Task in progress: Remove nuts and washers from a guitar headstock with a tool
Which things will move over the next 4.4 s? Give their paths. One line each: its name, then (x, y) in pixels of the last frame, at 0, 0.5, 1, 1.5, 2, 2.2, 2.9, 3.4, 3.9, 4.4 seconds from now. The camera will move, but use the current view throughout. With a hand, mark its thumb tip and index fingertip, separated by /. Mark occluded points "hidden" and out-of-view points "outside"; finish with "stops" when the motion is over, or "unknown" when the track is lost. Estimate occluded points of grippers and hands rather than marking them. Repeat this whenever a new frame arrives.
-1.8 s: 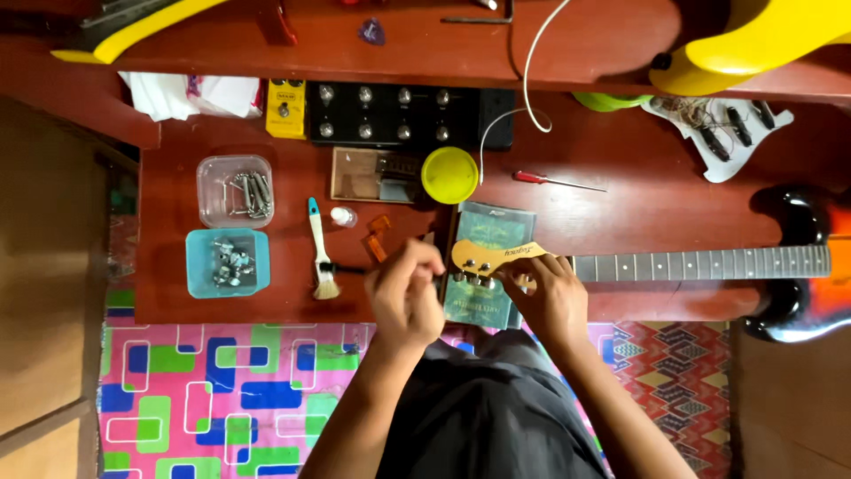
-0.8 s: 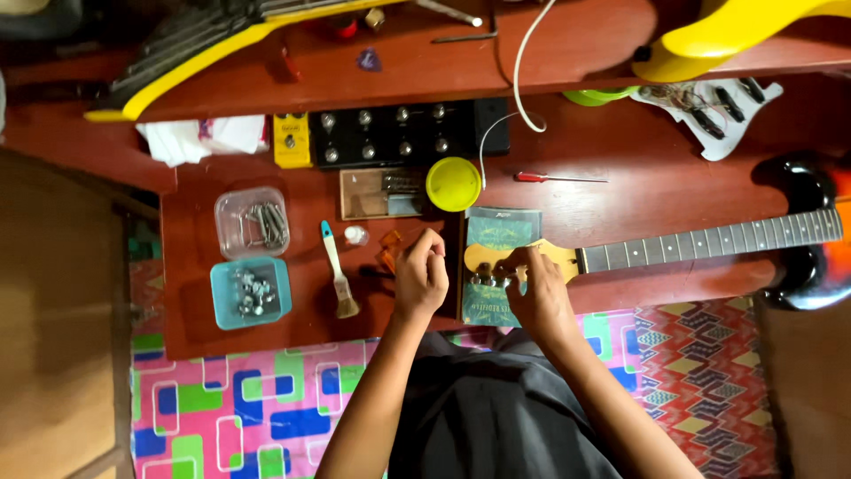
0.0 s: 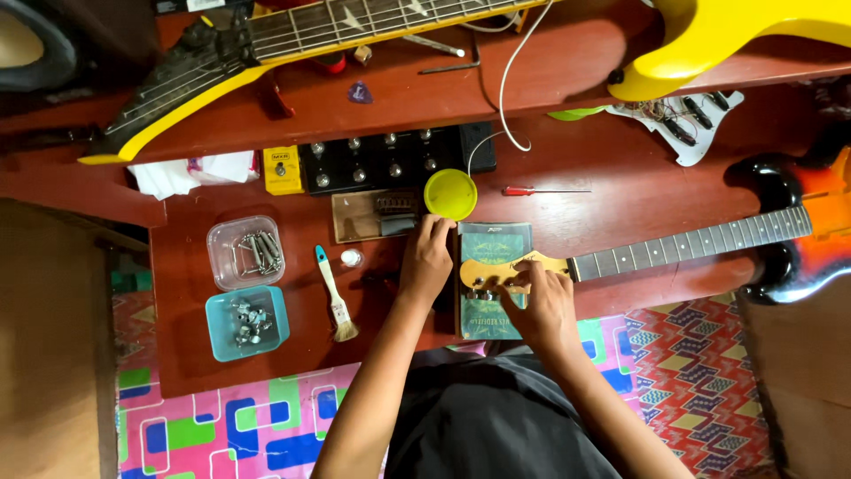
left hand: (436, 239)/(452, 231) (424, 248)/(439, 239) (491, 304)/(492, 298) (500, 292)/(499, 290) (493, 302)/(497, 292) (490, 301)/(494, 298) (495, 297)/(498, 291) (492, 300)/(496, 288) stops
right hand: (502, 292)/(516, 272) (507, 289)/(511, 276) (510, 290)/(505, 282) (524, 282)/(508, 284) (516, 286)/(516, 275) (515, 280)/(521, 277) (512, 291)/(521, 273) (512, 285)/(526, 279) (506, 292)/(514, 279) (512, 285)/(510, 276)

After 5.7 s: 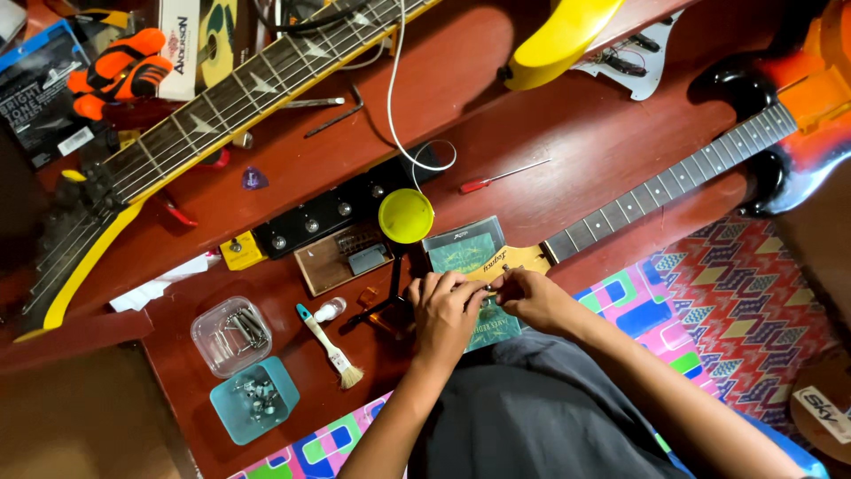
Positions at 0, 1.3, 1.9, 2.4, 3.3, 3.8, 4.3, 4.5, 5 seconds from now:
small metal nut with washer: (492, 286) (492, 289) (501, 282) (495, 310) (255, 478) (235, 451) hidden hidden hidden
left hand: (486, 292)/(484, 286) (489, 292)/(482, 291) (498, 284)/(495, 282) (486, 315)/(488, 312) outside/(246, 472) (230, 456)/(233, 436) (203, 464)/(206, 456) (206, 469)/(209, 462) (401, 406)/(406, 399)
right hand: (506, 309)/(495, 294) (495, 297)/(493, 277) (507, 290)/(505, 270) (500, 326)/(501, 302) (264, 470)/(268, 464) (229, 462)/(242, 442) (291, 372)/(289, 372) (280, 380)/(269, 375) (490, 334)/(486, 326)

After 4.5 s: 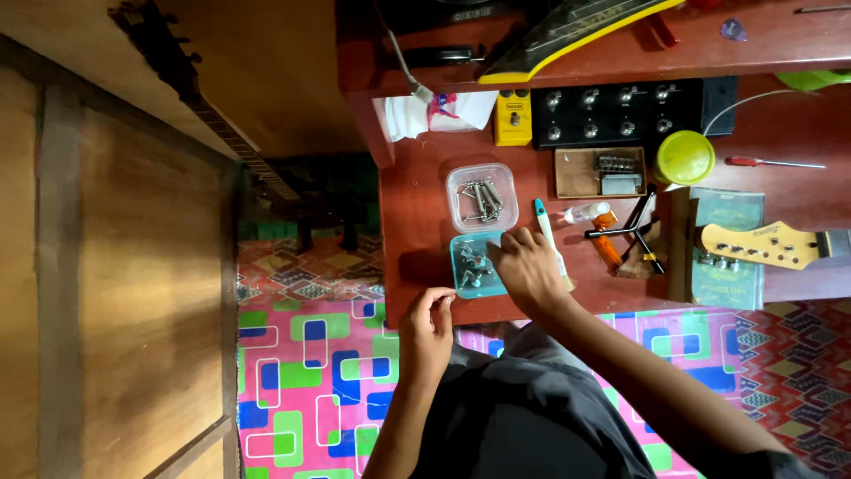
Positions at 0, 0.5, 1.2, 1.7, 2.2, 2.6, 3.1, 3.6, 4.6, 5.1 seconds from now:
black Y-shaped socket wrench: (633, 230) (633, 230) (633, 230) (633, 230) (633, 230) (621, 228) (651, 232) (830, 223) (842, 232) (820, 227)
chrome tuning peg: (734, 265) (734, 265) (748, 265) (764, 300) (637, 293) (488, 257) hidden hidden hidden hidden
left hand: (446, 300)/(454, 294) (682, 313)/(687, 308) (763, 257)/(777, 222) (756, 253)/(768, 214) (635, 296)/(628, 286) (489, 264)/(489, 252) (487, 261)/(489, 253) (658, 288)/(655, 290) (757, 203)/(781, 231) outside
right hand: (501, 258)/(490, 250) (743, 292)/(745, 283) (744, 276)/(750, 277) (761, 309)/(782, 305) (635, 310)/(647, 301) (623, 246)/(639, 232) (651, 239)/(650, 230) (783, 226)/(779, 236) outside (802, 149)/(778, 174)

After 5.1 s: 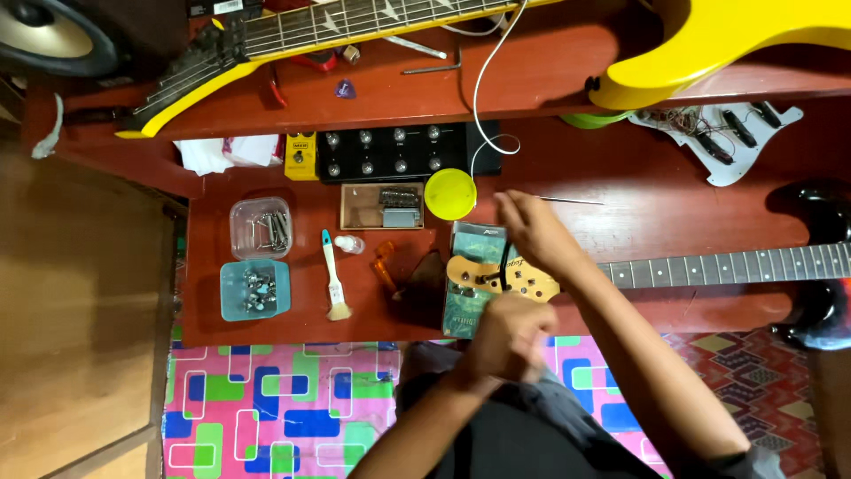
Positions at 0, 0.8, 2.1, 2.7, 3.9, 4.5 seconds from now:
black Y-shaped socket wrench: (504, 273) (500, 285) (510, 287) (484, 282) (461, 254) (398, 243)
left hand: (552, 336)/(545, 342) (466, 195)/(467, 177) (511, 346)/(536, 334) (444, 240)/(468, 220) (487, 289)/(489, 268) (409, 250)/(425, 250)
right hand: (497, 197)/(495, 219) (526, 299)/(504, 292) (487, 239)/(511, 258) (510, 297)/(517, 303) (441, 250)/(459, 238) (475, 287)/(486, 286)

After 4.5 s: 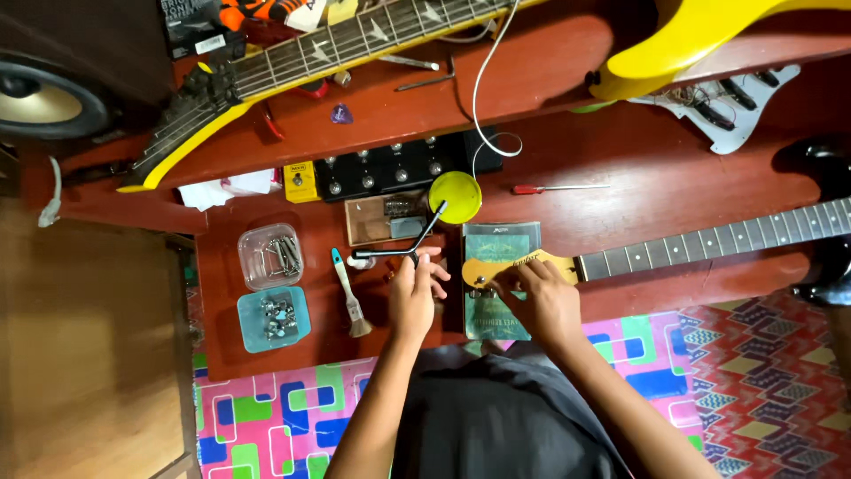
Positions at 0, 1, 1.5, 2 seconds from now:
black Y-shaped socket wrench: (411, 251) (429, 254) (432, 257) (439, 261)
left hand: (423, 258)/(438, 254) (435, 267)/(431, 258) (441, 272)/(421, 253) (487, 296)/(490, 273)
right hand: (494, 286)/(505, 283) (498, 290)/(503, 274) (497, 285)/(501, 274) (499, 288)/(501, 262)

